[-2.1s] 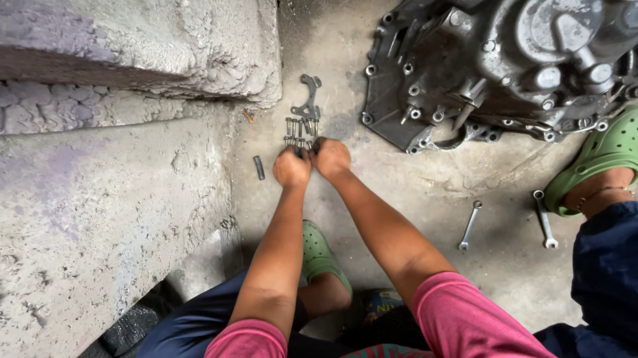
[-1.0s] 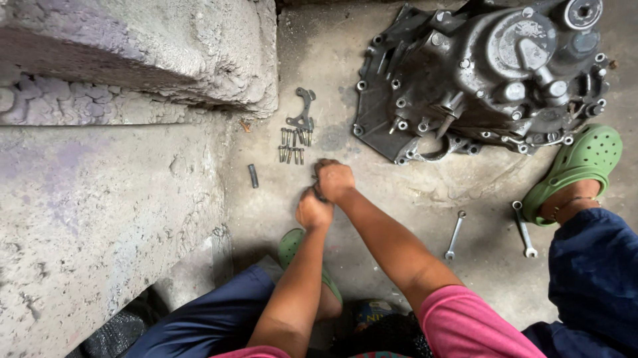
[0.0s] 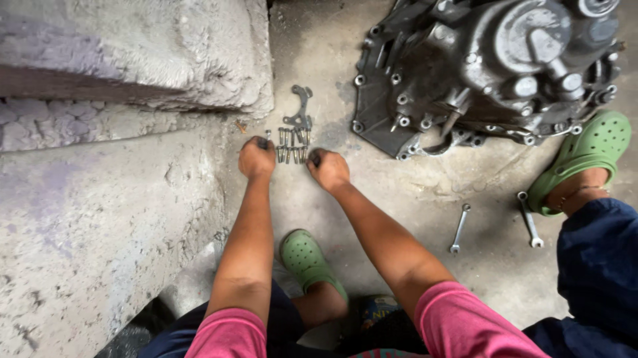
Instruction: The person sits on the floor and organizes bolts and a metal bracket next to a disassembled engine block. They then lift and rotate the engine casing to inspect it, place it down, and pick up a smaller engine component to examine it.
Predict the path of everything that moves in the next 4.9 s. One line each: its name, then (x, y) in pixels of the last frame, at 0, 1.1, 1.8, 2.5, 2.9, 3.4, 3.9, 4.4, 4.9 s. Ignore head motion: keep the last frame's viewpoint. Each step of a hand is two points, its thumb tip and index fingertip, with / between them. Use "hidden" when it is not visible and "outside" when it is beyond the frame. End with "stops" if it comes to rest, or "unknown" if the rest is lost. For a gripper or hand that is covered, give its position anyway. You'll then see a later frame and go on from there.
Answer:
grey metal gearbox casing: (488, 75) (488, 75) (505, 64) (476, 109) (468, 114) (473, 119) (510, 112) (503, 104) (482, 96)
short steel bolt: (267, 135) hidden (304, 119) stops
left hand: (271, 141)/(264, 142) (456, 112)/(430, 92) outside (478, 173)/(454, 153) (476, 181)/(444, 158) (467, 170)/(446, 159) (538, 125)/(503, 96) (562, 121)/(524, 86) (548, 99)/(520, 71)
right hand: (307, 162)/(312, 158) (509, 231)/(505, 226) (622, 67)/outside (561, 57)/(567, 48) (526, 102)/(545, 83) (542, 97)/(550, 87) (581, 101)/(577, 88) (613, 35)/(594, 48) (578, 23)/(564, 32)

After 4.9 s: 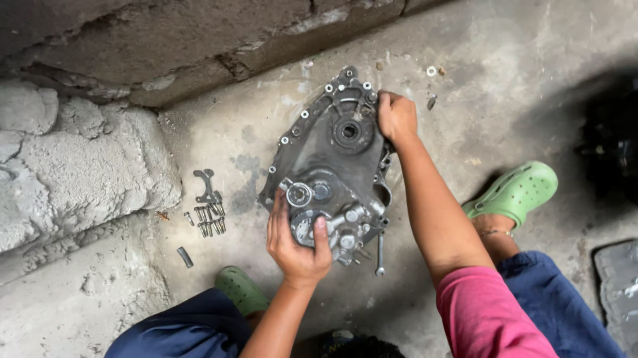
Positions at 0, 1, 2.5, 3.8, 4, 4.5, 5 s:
grey metal gearbox casing: (327, 174) (345, 208) (327, 217) (337, 218) (332, 220) (322, 196) (335, 171)
left hand: (321, 218)/(287, 193) (295, 206)/(290, 184) (279, 235)/(241, 206) (277, 216)/(277, 224) (276, 214)/(277, 218) (256, 134)/(268, 144) (243, 85)/(256, 94)
right hand: (381, 93)/(380, 98) (412, 199)/(415, 198) (391, 234)/(363, 225) (320, 270)/(326, 224) (317, 265)/(318, 220) (310, 168)/(312, 110) (310, 248)/(339, 229)

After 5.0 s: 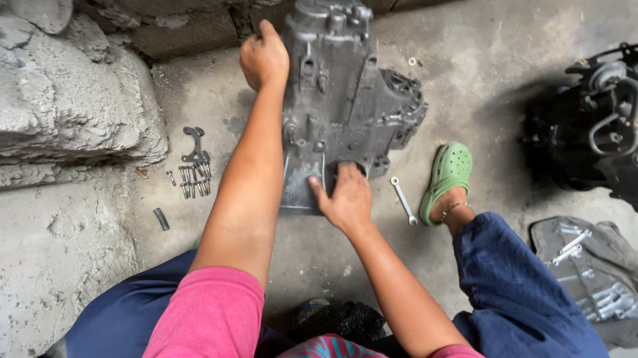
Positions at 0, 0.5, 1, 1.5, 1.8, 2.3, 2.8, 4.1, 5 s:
grey metal gearbox casing: (341, 109) (350, 122) (349, 134) (344, 110) (354, 135) (352, 138) (345, 107) (346, 111) (336, 124)
left hand: (262, 20)/(267, 38) (270, 44)/(275, 65) (264, 95)/(270, 107) (268, 22)/(269, 42) (283, 45)/(281, 71) (276, 79)/(281, 103) (302, 52)/(293, 71) (271, 142)/(262, 130) (349, 196)/(309, 193)
right hand: (311, 181)/(338, 167) (346, 196)/(369, 179) (374, 204)/(385, 175) (323, 176)/(352, 167) (355, 167)/(376, 162) (359, 167)/(375, 168) (353, 128)/(370, 143) (393, 105)/(395, 116) (362, 116)/(364, 106)

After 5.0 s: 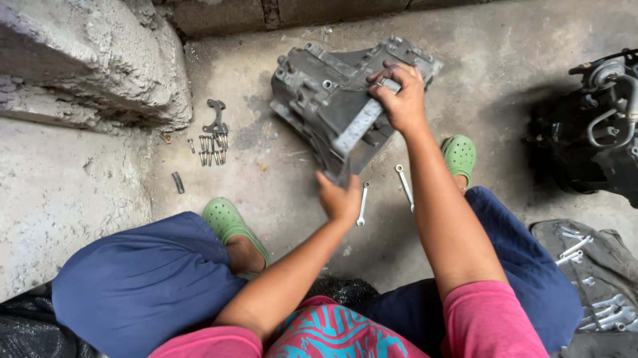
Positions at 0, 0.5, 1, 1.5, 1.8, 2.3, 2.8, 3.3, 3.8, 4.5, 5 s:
grey metal gearbox casing: (347, 101) (342, 109) (346, 101) (360, 115) (360, 120) (364, 121) (364, 120) (371, 136) (363, 131) stops
left hand: (354, 176)/(316, 171) (325, 177)/(320, 178) (322, 92)/(299, 64) (327, 132)/(290, 119) (343, 152)/(303, 148) (371, 169)/(321, 135) (372, 169)/(322, 138) (314, 196)/(300, 162) (308, 207)/(301, 171) (314, 203)/(307, 168) (317, 157)/(282, 153)
right hand: (372, 92)/(374, 83) (363, 138)/(389, 130) (365, 137)/(386, 135) (400, 136)/(418, 129) (419, 120)/(449, 122) (438, 108)/(449, 129) (437, 105)/(447, 124) (435, 149)/(458, 112) (422, 137)/(444, 103) (421, 138)/(440, 107) (415, 119)/(439, 121)

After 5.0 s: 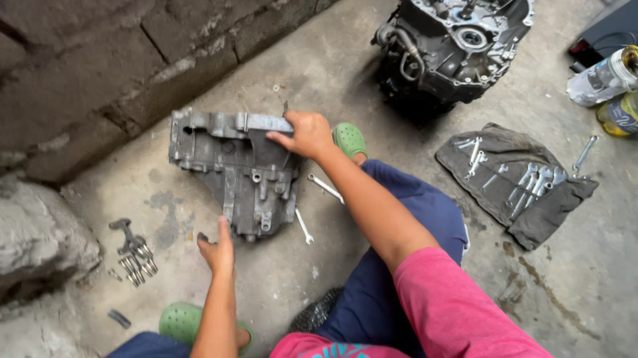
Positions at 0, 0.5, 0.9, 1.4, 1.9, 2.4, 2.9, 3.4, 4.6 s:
grey metal gearbox casing: (239, 167) (242, 168) (246, 168) (240, 161) (227, 165) (211, 169) (213, 170) (204, 167) (197, 156)
left hand: (224, 214)/(196, 231) (221, 230)/(254, 224) (218, 232)/(244, 215) (171, 207)/(206, 200) (153, 193)/(183, 198) (150, 213)/(175, 205) (151, 218)/(176, 221) (144, 199)/(185, 198) (154, 198)/(187, 192)
right hand: (268, 135)/(291, 126) (268, 138)/(289, 121) (265, 135)/(293, 125) (267, 133)/(294, 140) (254, 163)/(275, 164) (231, 163)/(250, 163) (234, 172)/(253, 172) (205, 169)/(229, 168) (222, 144)/(241, 145)

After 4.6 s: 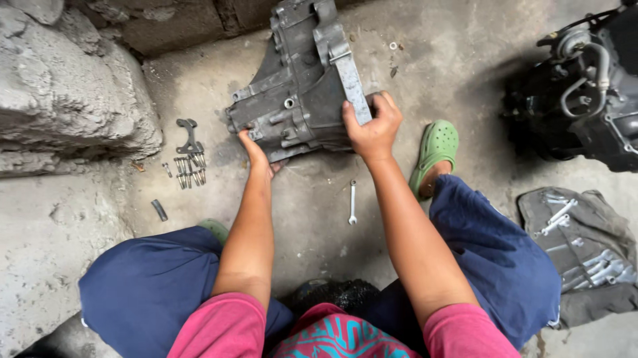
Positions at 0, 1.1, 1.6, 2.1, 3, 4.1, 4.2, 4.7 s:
grey metal gearbox casing: (297, 89) (327, 88) stops
left hand: (244, 120)/(270, 123) (356, 245)/(339, 247) (362, 271)/(343, 266) (394, 269)/(373, 263) (480, 144)/(463, 147) (420, 191)/(397, 171) (418, 197)/(396, 176) (412, 202)/(409, 177)
right hand: (349, 102)/(368, 112) (426, 313)/(427, 325) (443, 235)/(445, 246) (477, 219)/(477, 229) (587, 232)/(578, 237) (621, 150)/(627, 138) (621, 146)/(628, 147) (617, 155)/(628, 149)

